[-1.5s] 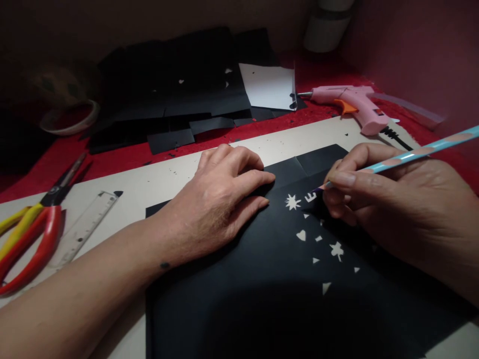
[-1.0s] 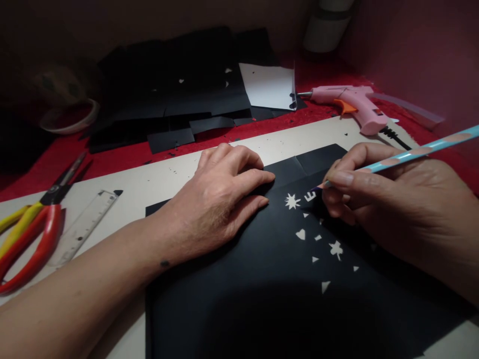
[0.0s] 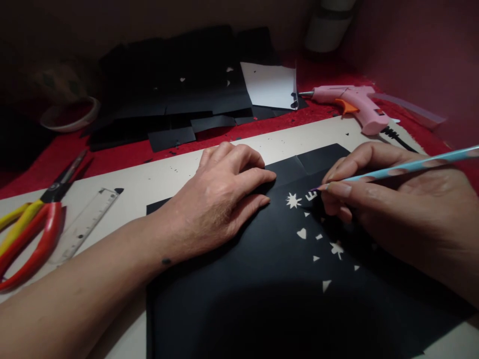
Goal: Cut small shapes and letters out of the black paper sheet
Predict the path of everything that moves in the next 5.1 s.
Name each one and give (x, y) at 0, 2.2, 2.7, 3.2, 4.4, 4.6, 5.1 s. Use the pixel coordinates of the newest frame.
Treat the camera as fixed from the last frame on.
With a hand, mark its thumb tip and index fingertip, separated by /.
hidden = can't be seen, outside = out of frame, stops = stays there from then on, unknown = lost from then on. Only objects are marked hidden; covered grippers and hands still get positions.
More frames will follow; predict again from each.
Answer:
blue patterned pencil: (404, 169) hidden hidden hidden outside outside (438, 192)
left hand: (269, 196)/(275, 181) (277, 204)/(276, 181) (276, 204)/(276, 181) (272, 199)/(274, 181) stops

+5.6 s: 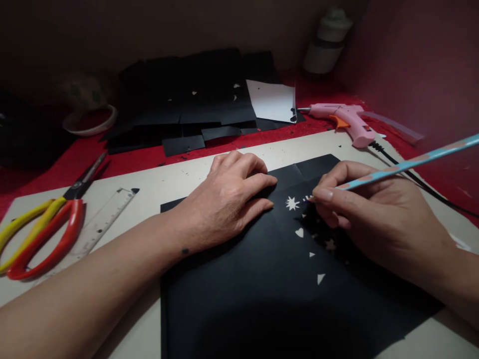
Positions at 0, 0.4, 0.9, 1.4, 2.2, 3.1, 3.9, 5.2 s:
blue patterned pencil: (393, 171) (394, 163) (389, 175) (383, 212) (390, 198) (380, 209) (368, 221) (363, 223)
right hand: (306, 185)/(328, 206) (308, 184)/(328, 197) (303, 195)/(317, 198) (300, 210)/(313, 226) (316, 195)/(332, 202) (305, 204)/(320, 219) (302, 216)/(313, 232) (302, 216)/(313, 231)

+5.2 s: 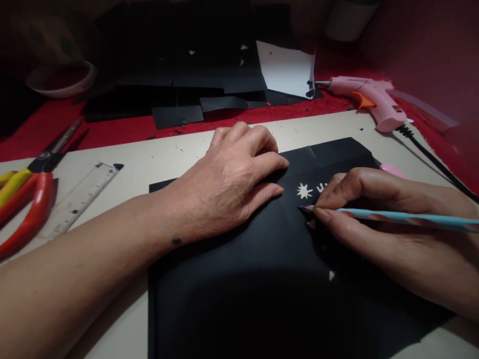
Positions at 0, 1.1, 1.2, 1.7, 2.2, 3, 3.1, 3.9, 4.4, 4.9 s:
blue patterned pencil: (397, 216) (399, 217) (398, 214) (393, 219) (393, 226) (393, 223) (393, 220) (397, 215) stops
right hand: (317, 206)/(328, 223) (322, 208)/(335, 227) (320, 206)/(336, 226) (315, 211)/(328, 228) (317, 216)/(330, 236) (314, 212)/(333, 235) (318, 209)/(337, 230) (329, 213)/(340, 221) (324, 206)/(338, 224) (326, 207)/(343, 226)

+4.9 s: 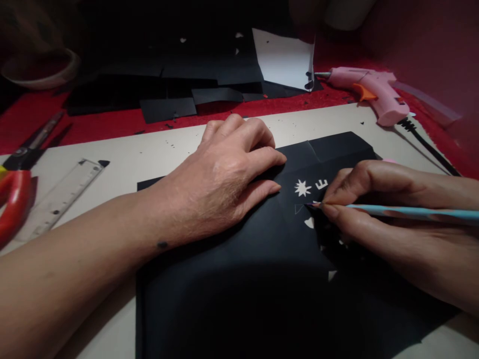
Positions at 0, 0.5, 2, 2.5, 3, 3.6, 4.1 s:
blue patterned pencil: (400, 211) (408, 204) (399, 146) stops
pink craft knife: (389, 161) (389, 161) (389, 161) (456, 201) outside hidden hidden
left hand: (280, 184)/(280, 168) (280, 186)/(282, 166) (274, 181)/(279, 163) (274, 182)/(278, 164) (275, 183)/(281, 165) (275, 187)/(281, 166) (287, 206)/(282, 168)
right hand: (325, 205)/(342, 225) (326, 193)/(337, 202) (428, 125)/(376, 122) (411, 196)/(382, 174) unknown

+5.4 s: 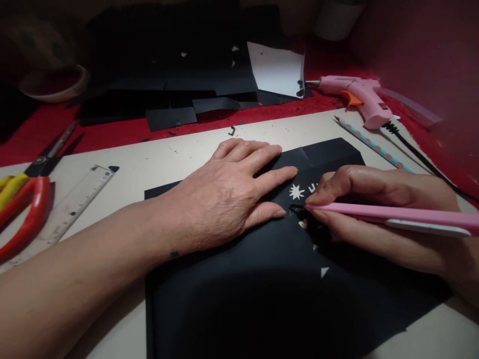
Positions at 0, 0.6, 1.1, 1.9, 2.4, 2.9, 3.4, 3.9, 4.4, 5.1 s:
pink craft knife: (400, 216) (397, 216) (397, 218) (396, 219) (397, 221) (398, 218) (399, 218) (401, 213) (422, 203) (417, 203)
black paper sheet with cut-out shapes: (292, 259) (292, 259) (292, 259) (292, 259) (292, 259) (292, 259) (292, 259) (292, 259) (298, 269) (287, 277)
left hand: (287, 214)/(294, 173) (287, 217)/(296, 177) (288, 219)/(295, 175) (283, 214)/(295, 175) (286, 218)/(295, 175) (285, 218)/(294, 175) (286, 219)/(294, 177) (285, 218)/(293, 175) (287, 220)/(291, 171) (295, 249)/(277, 155)
right hand: (310, 213)/(311, 214) (310, 211)/(315, 212) (316, 211)/(316, 212) (318, 208)/(318, 211) (316, 206)/(320, 215) (313, 209)/(322, 215) (323, 212)/(327, 221) (324, 208)/(330, 211) (323, 200)/(329, 206) (296, 193)/(310, 197)

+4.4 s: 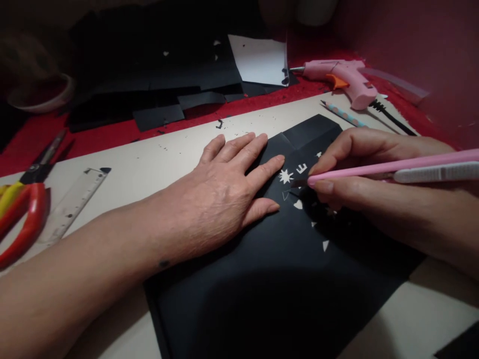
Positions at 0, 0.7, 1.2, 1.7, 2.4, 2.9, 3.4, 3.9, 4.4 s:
pink craft knife: (400, 169) (394, 166) (382, 176) (371, 198) (358, 194) (364, 194) (364, 202) (361, 200) (365, 201)
black paper sheet with cut-out shapes: (292, 249) (282, 259) (301, 254) (302, 244) stops
left hand: (280, 205)/(281, 158) (290, 234)/(267, 144) (295, 224)/(235, 161) (291, 231)/(260, 142) (293, 226)/(261, 142) (287, 224)/(260, 140) (295, 225)/(262, 142) (292, 220)/(265, 142) (288, 222)/(263, 142)
right hand: (310, 180)/(317, 186) (285, 176)/(298, 179) (286, 181)/(294, 190) (283, 189)/(290, 198) (276, 185)/(285, 196) (279, 188)/(290, 197) (279, 189)/(286, 199) (281, 186)/(292, 199) (284, 187)/(290, 197)

